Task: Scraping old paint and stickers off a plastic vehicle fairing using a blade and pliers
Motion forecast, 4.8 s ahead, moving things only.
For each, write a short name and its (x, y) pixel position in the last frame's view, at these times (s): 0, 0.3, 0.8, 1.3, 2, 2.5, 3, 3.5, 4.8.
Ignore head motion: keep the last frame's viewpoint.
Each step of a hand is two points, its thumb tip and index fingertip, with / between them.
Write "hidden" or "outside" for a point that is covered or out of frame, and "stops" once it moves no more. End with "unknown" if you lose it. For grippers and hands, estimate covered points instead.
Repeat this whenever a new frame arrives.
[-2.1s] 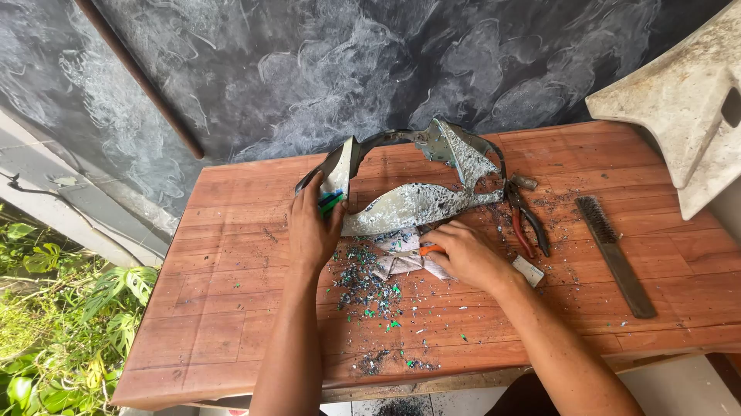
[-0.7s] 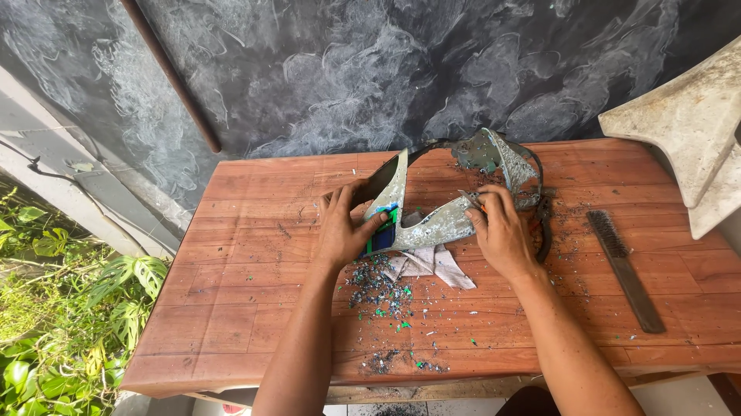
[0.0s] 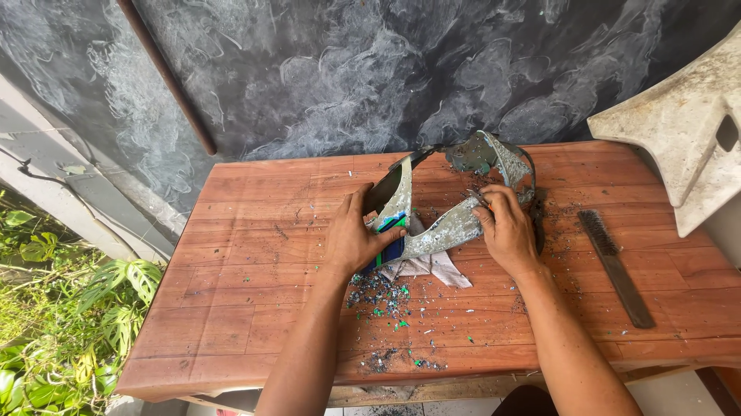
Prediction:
paint-flecked grey fairing with blue-green sticker: (452, 226) (458, 224) (464, 200) (467, 179) (383, 191) (343, 200) (314, 231) (325, 219) (336, 209)
orange utility knife: (482, 200) (490, 193) (506, 210) (491, 237) (451, 191) (476, 194) (471, 200) (483, 209) (480, 231)
left hand: (403, 232)/(370, 185) (409, 226)/(377, 192) (404, 211)/(380, 196) (408, 215)/(379, 200) (423, 281)/(417, 233) (407, 262)/(382, 225) (431, 265)/(416, 190) (435, 254)/(430, 191) (454, 241)/(429, 204)
right hand: (476, 208)/(484, 204) (485, 197)/(489, 195) (489, 195)/(498, 198) (468, 214)/(465, 202) (426, 197)/(410, 185) (451, 195)/(450, 183) (445, 210)/(437, 195) (460, 210)/(456, 197) (486, 236)/(463, 211)

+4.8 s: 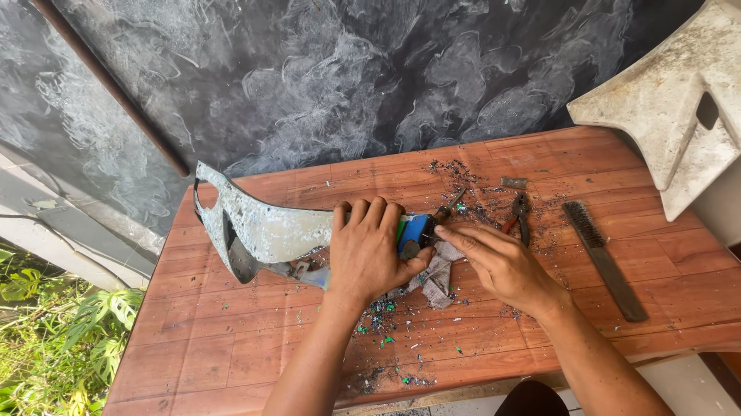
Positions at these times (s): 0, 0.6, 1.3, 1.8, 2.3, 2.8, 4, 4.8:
orange utility knife: (454, 243) (445, 232) (479, 234) stops
right hand: (460, 247)/(434, 223) (454, 246)/(429, 220) (441, 245)/(424, 234) (444, 243)/(424, 236) (444, 244)/(424, 238) (443, 246)/(431, 244) (435, 242)/(421, 240) (434, 249)/(430, 246)

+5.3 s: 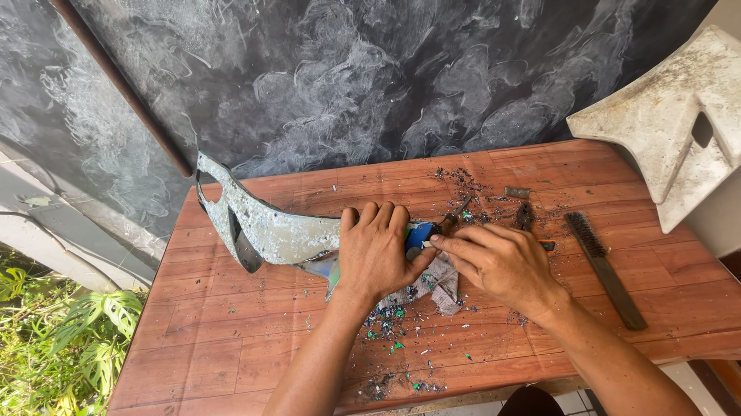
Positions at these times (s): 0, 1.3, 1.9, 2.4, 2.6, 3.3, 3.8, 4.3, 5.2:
paint-flecked grey fairing with blue-green sticker: (303, 238) (302, 239) (302, 243) (303, 238) (304, 239) (318, 219) (315, 221) (314, 224) (312, 228)
left hand: (431, 254)/(402, 229) (431, 252)/(404, 219) (429, 247)/(404, 224) (432, 251)/(406, 223) (433, 253)/(407, 223) (438, 240)/(415, 216) (435, 238)/(412, 215) (435, 234)/(410, 215) (435, 228)/(410, 213)
right hand: (450, 251)/(441, 247) (451, 247)/(437, 241) (452, 249)/(441, 242) (452, 247)/(442, 242) (454, 246)/(445, 242) (458, 238)/(451, 234) (455, 238)/(447, 235) (456, 234)/(445, 227) (454, 232)/(446, 227)

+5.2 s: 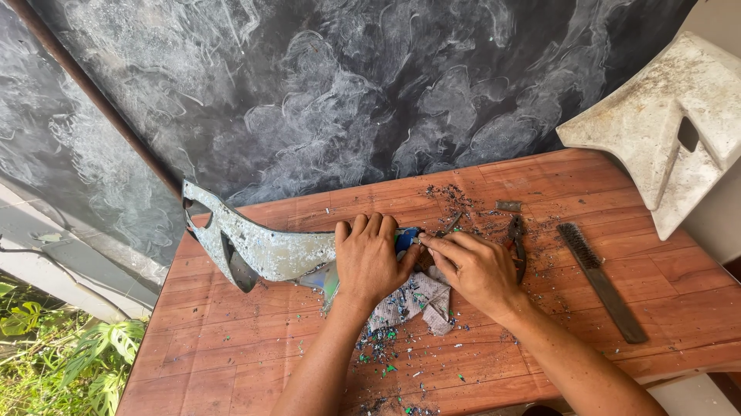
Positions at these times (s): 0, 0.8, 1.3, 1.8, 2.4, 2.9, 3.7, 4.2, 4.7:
orange utility knife: (465, 253) (464, 252) (467, 248) (463, 255) (468, 249) (469, 251) (471, 248) (479, 245) (478, 249)

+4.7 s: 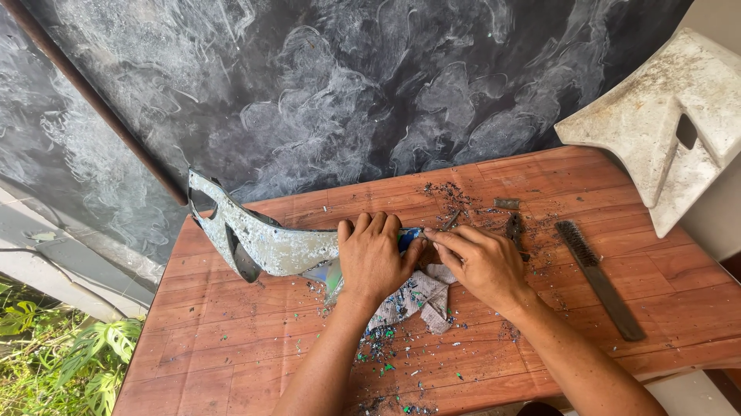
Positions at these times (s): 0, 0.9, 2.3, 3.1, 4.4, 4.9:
paint-flecked grey fairing with blue-green sticker: (300, 251) (302, 241) (313, 235) (314, 226) stops
orange utility knife: (477, 247) (479, 240) (480, 264) (488, 244) stops
left hand: (420, 243)/(397, 234) (421, 254)/(397, 237) (436, 254)/(414, 243) stops
right hand: (439, 245)/(431, 239) (442, 248)/(431, 243) (451, 259)/(442, 252) (456, 252)/(448, 250) (454, 254)/(446, 253) (454, 257)/(446, 256)

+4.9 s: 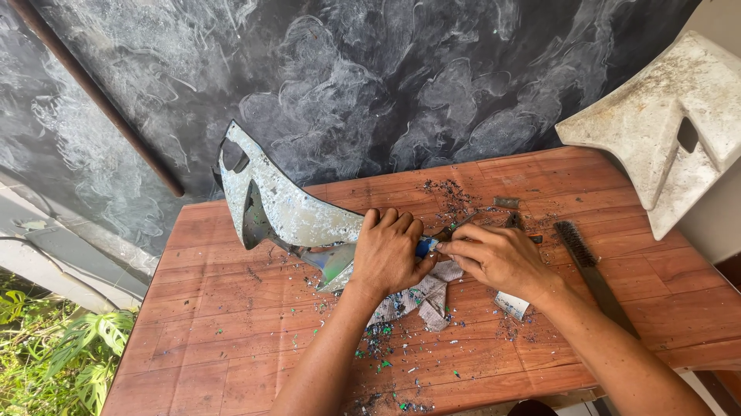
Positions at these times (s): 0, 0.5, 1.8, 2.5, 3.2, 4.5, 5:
paint-flecked grey fairing with blue-green sticker: (313, 221) (312, 222) (312, 222) (314, 222) (318, 218) (326, 215) (304, 249)
orange utility knife: (491, 244) (486, 262) (491, 242) (486, 262) (496, 234) (482, 253) (476, 271)
left hand: (433, 257)/(415, 238) (434, 254)/(415, 239) (434, 257)/(415, 239) (437, 254)/(419, 242) (435, 261)/(415, 240) (441, 276)/(419, 249) (434, 287)/(412, 256)
right hand: (455, 255)/(447, 255) (452, 257)/(444, 253) (457, 255)/(452, 256) (455, 253)/(447, 253) (455, 255)/(450, 255) (455, 264)/(447, 260) (450, 276)/(438, 272)

